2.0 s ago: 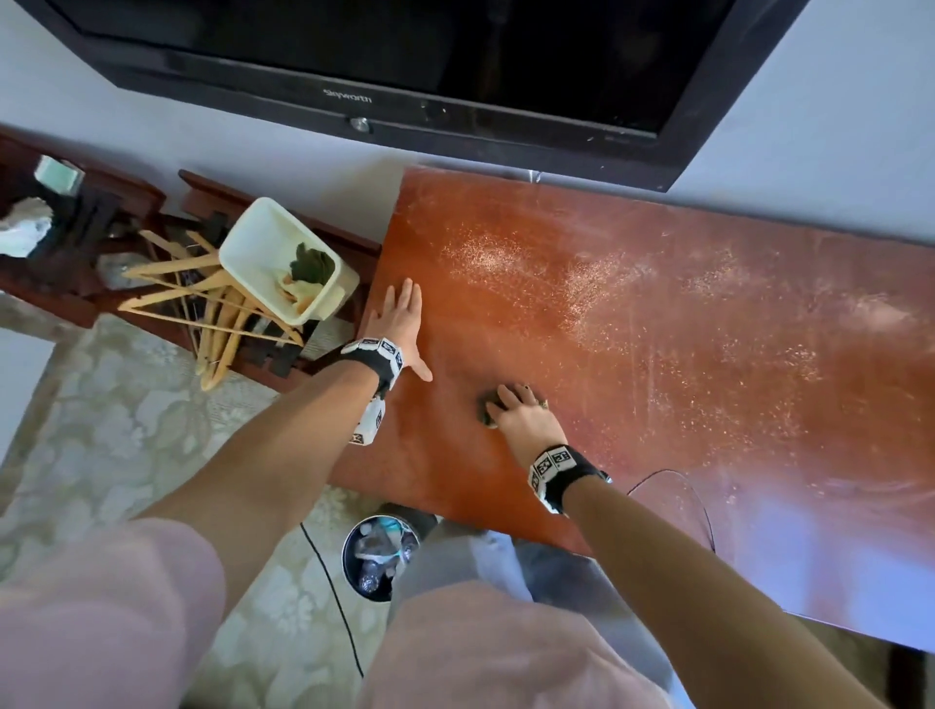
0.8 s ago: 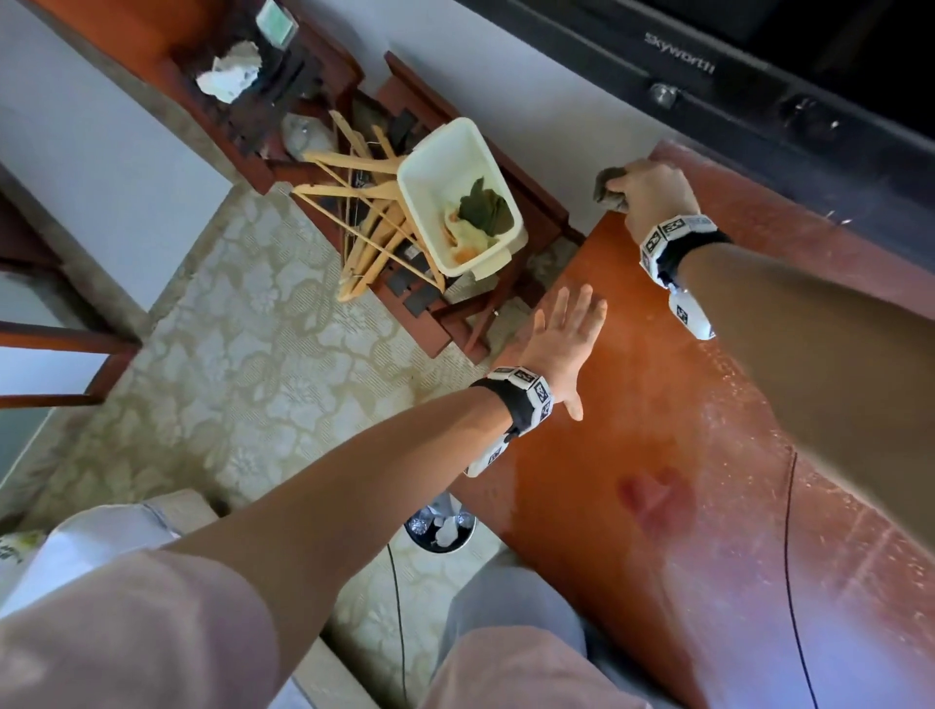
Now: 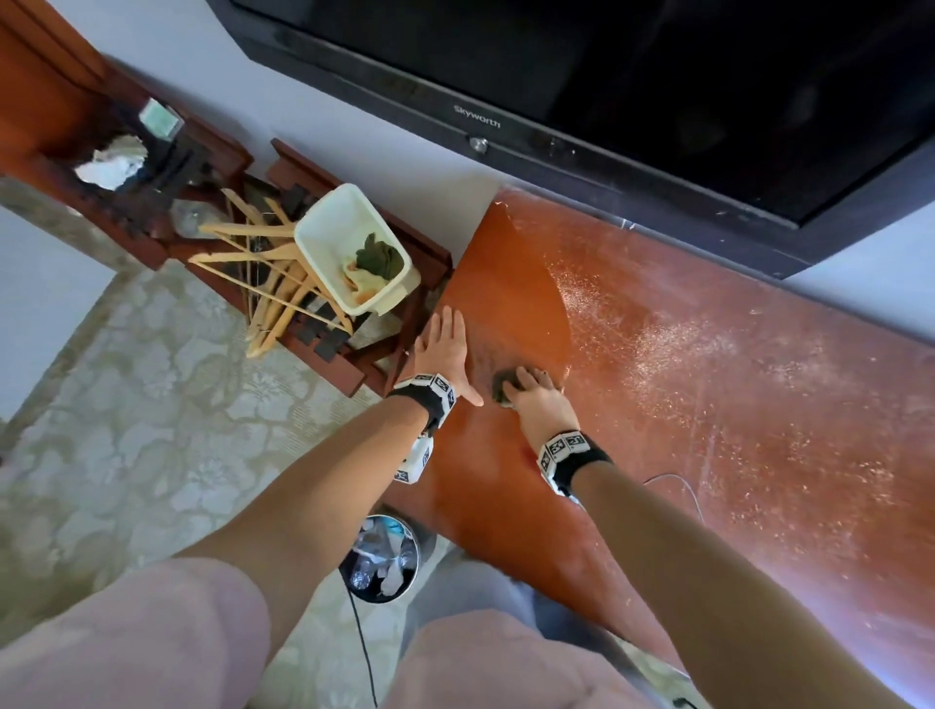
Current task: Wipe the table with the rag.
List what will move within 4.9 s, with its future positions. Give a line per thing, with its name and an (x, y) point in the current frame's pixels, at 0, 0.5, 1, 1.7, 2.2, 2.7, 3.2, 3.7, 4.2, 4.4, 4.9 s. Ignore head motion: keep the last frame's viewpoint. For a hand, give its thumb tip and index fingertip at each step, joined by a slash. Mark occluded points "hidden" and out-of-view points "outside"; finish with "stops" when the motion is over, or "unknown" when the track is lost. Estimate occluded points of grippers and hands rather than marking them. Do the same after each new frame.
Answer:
dark gray-green rag: (507, 386) (505, 283) (482, 188) (497, 358) (544, 471) (543, 346) (524, 220) (520, 203) (530, 327) (529, 400) (557, 523)
left hand: (481, 405)/(451, 311) (479, 386)/(463, 281) (478, 383)/(463, 282) (476, 384)/(463, 292) (508, 427)/(513, 327) (511, 419)/(512, 316) (512, 415)/(512, 314) (511, 414)/(511, 313) (507, 415)/(507, 313) (508, 417)/(510, 319) (513, 459)/(531, 352)
right hand: (523, 403)/(508, 385) (516, 293)/(508, 290) (497, 198)/(487, 191) (514, 377)/(498, 365) (564, 510)/(546, 485) (559, 363)/(545, 348) (545, 236)/(528, 219) (537, 215)/(527, 197) (546, 352)/(532, 332) (548, 428)/(530, 401) (592, 567)/(560, 532)

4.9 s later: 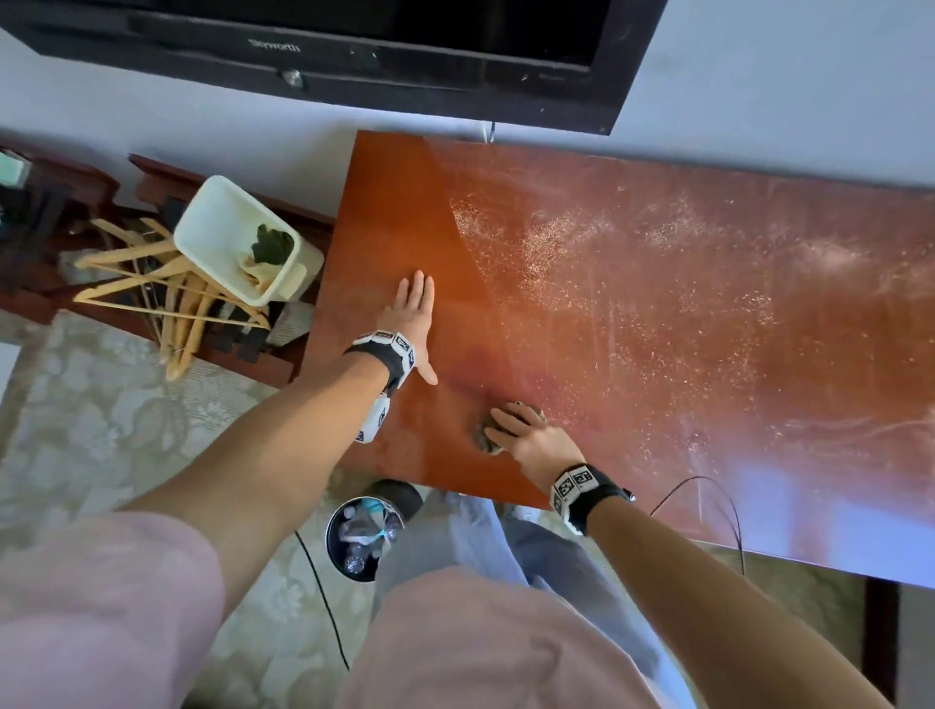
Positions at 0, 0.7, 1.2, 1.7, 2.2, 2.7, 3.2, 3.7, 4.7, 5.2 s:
dark gray-green rag: (492, 433) (457, 246) (417, 153) (411, 156) (436, 294) (461, 421) (519, 488) (551, 480) (532, 427) (549, 421)
left hand: (434, 386)/(424, 281) (429, 353)/(422, 267) (410, 331)/(391, 236) (408, 329)/(391, 235) (415, 348)/(388, 270) (448, 470)/(430, 370) (476, 502)/(479, 392) (483, 498)/(476, 385) (481, 497)/(473, 382) (478, 439)/(462, 339)
right hand: (533, 462)/(497, 440) (479, 259)/(460, 248) (436, 162)/(421, 154) (432, 169)/(419, 166) (456, 311)/(445, 300) (453, 465)/(470, 444) (533, 527)/(530, 518) (576, 535)/(553, 499) (555, 445)/(535, 429) (571, 437)/(550, 425)

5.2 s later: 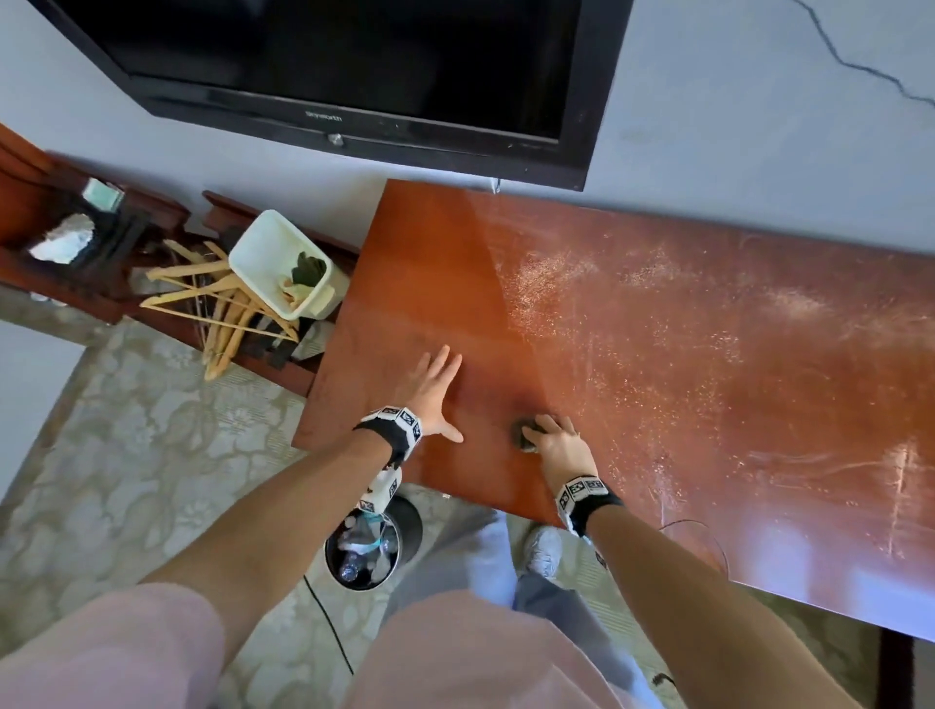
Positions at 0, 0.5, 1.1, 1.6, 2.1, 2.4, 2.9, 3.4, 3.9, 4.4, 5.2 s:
dark gray-green rag: (527, 433) (493, 273) (450, 195) (478, 290) (531, 466) (579, 516) (562, 428) (527, 302) (527, 312) (544, 378) (497, 222)
left hand: (462, 442)/(455, 354) (460, 374)/(460, 292) (460, 374)/(459, 291) (457, 372)/(450, 288) (503, 424)/(506, 326) (514, 440)/(517, 341) (514, 440)/(518, 341) (515, 438)/(514, 339) (512, 437)/(512, 339) (509, 416)/(514, 334) (466, 361)/(463, 281)
right hand: (546, 448)/(529, 437) (506, 281)/(496, 278) (459, 200)/(452, 192) (489, 305)/(481, 299) (557, 500)/(542, 495) (595, 536)/(580, 540) (585, 457)/(560, 437) (544, 317)/(526, 306) (541, 329)/(529, 321) (566, 405)/(547, 386) (514, 229)/(496, 221)

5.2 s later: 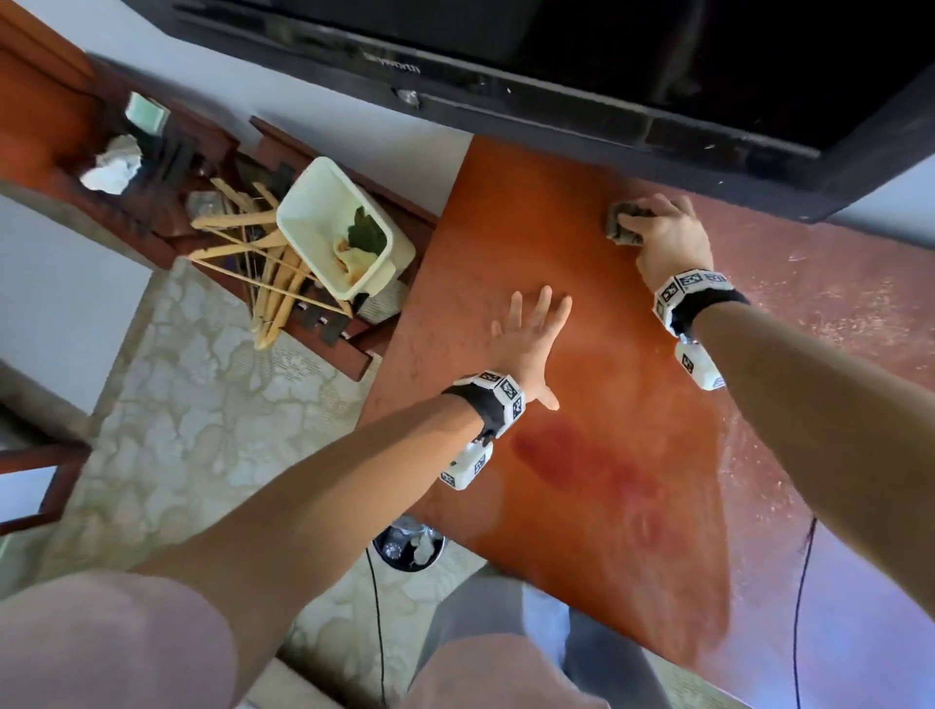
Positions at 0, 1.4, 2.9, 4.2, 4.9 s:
dark gray-green rag: (625, 222) (627, 540) (719, 445) (725, 390) (661, 201)
left hand: (553, 413)/(563, 302) (574, 517)/(606, 413) (634, 598)/(671, 477) (615, 461)/(621, 340) (612, 455)/(617, 335)
right hand: (650, 238)/(624, 220) (658, 584)/(632, 548) (735, 477)/(715, 451) (751, 425)/(725, 396) (685, 213)/(669, 198)

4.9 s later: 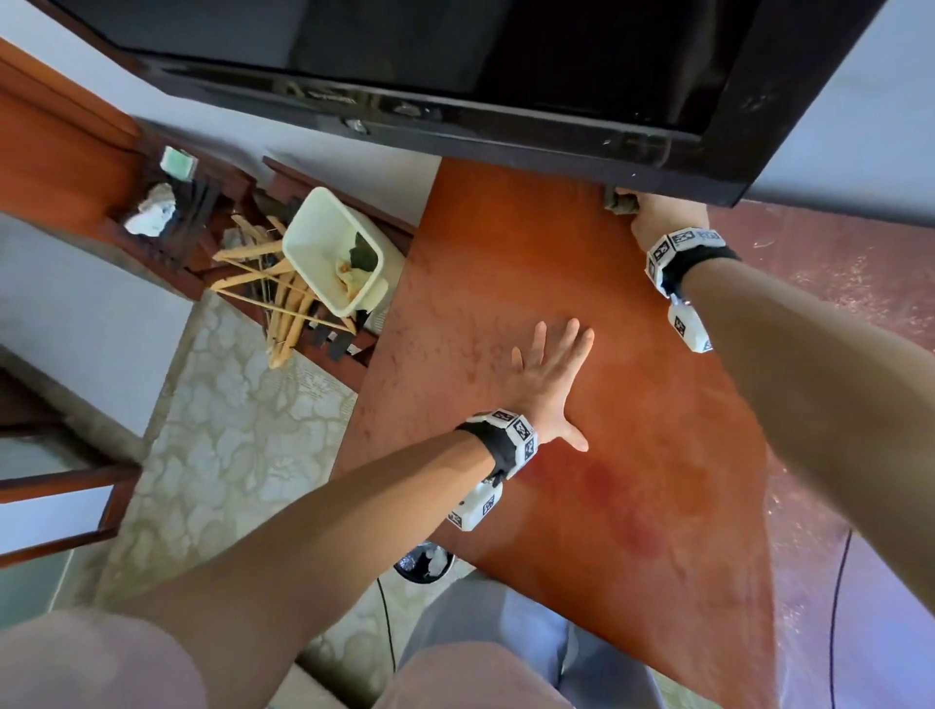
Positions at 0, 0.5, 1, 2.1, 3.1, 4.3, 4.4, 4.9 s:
dark gray-green rag: (621, 199) (624, 320) (625, 333) (603, 283) (565, 189) (648, 627) (665, 649) outside
left hand: (586, 454)/(584, 334) (585, 457)/(587, 334) (587, 458)/(587, 334) (584, 455)/(584, 333) (585, 454)/(582, 332) (605, 601)/(632, 497) (613, 626)/(646, 519) (671, 672)/(696, 537)
right hand: (644, 208)/(630, 195) (645, 350)/(622, 328) (656, 361)/(626, 330) (631, 306)/(601, 286) (593, 199)/(572, 192) (685, 702)/(653, 653) outside/(662, 676) outside

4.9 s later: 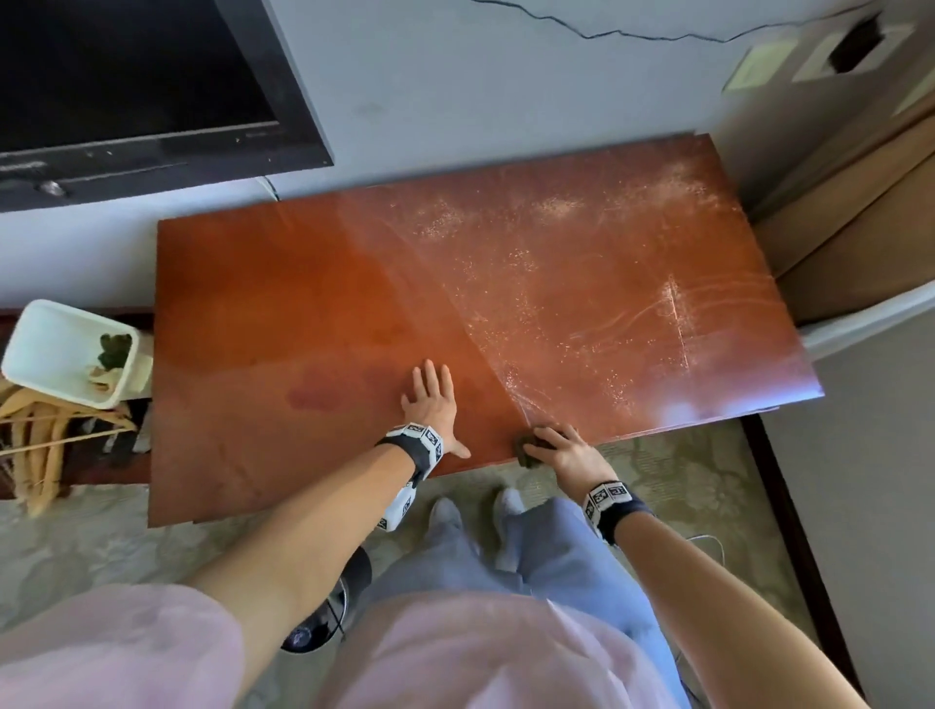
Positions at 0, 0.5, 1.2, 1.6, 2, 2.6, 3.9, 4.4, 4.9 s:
dark gray-green rag: (532, 446) (494, 370) (523, 411) (517, 397) (454, 312) (374, 211) (383, 240) (347, 183) (377, 255)
left hand: (470, 458)/(439, 368) (470, 459)/(439, 367) (469, 460)/(437, 367) (472, 420)/(432, 352) (427, 350)/(379, 279) (421, 350)/(376, 282) (385, 303)/(342, 241) stops
right hand: (577, 473)/(533, 456) (522, 376)/(494, 373) (557, 415)/(523, 410) (544, 400)/(513, 398) (473, 315)/(454, 313) (393, 213)/(378, 211) (401, 241)/(383, 242) (356, 180)/(348, 189) (402, 270)/(384, 264)

